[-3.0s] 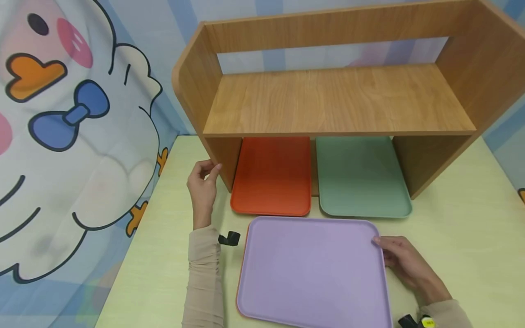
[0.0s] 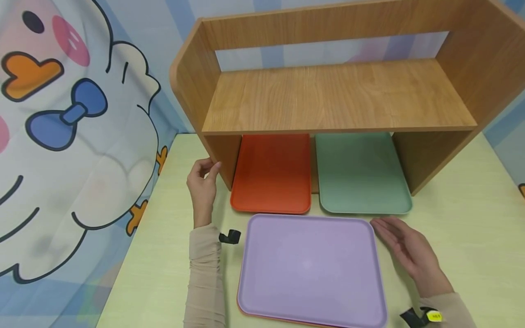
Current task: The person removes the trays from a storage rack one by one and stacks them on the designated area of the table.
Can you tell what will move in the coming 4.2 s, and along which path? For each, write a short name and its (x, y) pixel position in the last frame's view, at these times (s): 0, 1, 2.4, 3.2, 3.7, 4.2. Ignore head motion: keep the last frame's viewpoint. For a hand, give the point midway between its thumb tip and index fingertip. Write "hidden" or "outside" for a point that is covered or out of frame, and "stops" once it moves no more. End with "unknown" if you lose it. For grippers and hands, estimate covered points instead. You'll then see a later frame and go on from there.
green tray: (362, 170) (362, 171) (364, 170) (362, 173) (350, 178) (335, 188)

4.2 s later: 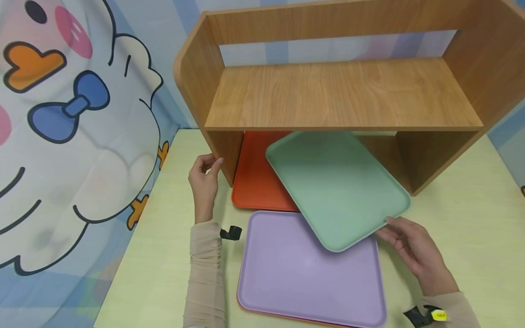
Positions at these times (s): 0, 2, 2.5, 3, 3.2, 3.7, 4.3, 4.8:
green tray: (337, 187) hidden (312, 264) stops

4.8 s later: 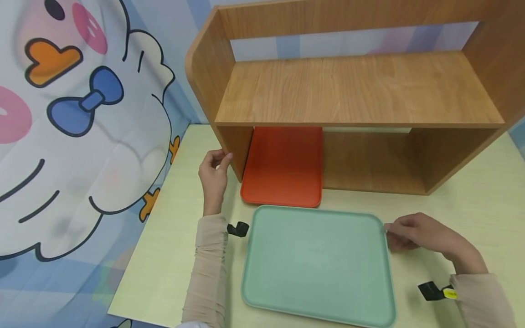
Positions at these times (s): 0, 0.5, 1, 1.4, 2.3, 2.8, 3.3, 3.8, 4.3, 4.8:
red-orange tray: (284, 165) (284, 165) (284, 165) (284, 165) (284, 165) (284, 165) (284, 165) (285, 163) (290, 162) (298, 165)
right hand: (377, 228) (378, 201) (364, 194) (348, 190) (321, 188) (314, 190) (313, 192) (315, 189) (323, 185) (339, 184)

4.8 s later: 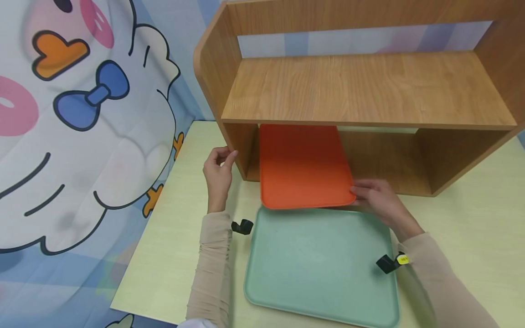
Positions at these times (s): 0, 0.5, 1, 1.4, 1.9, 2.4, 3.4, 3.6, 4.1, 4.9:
red-orange tray: (304, 164) (309, 175) (316, 187) (320, 198) (324, 213) (327, 234) (327, 256) stops
right hand: (343, 184) (356, 186) (367, 188) (371, 192) (375, 196) (375, 201) (363, 203) (362, 204) (360, 204) (357, 205)

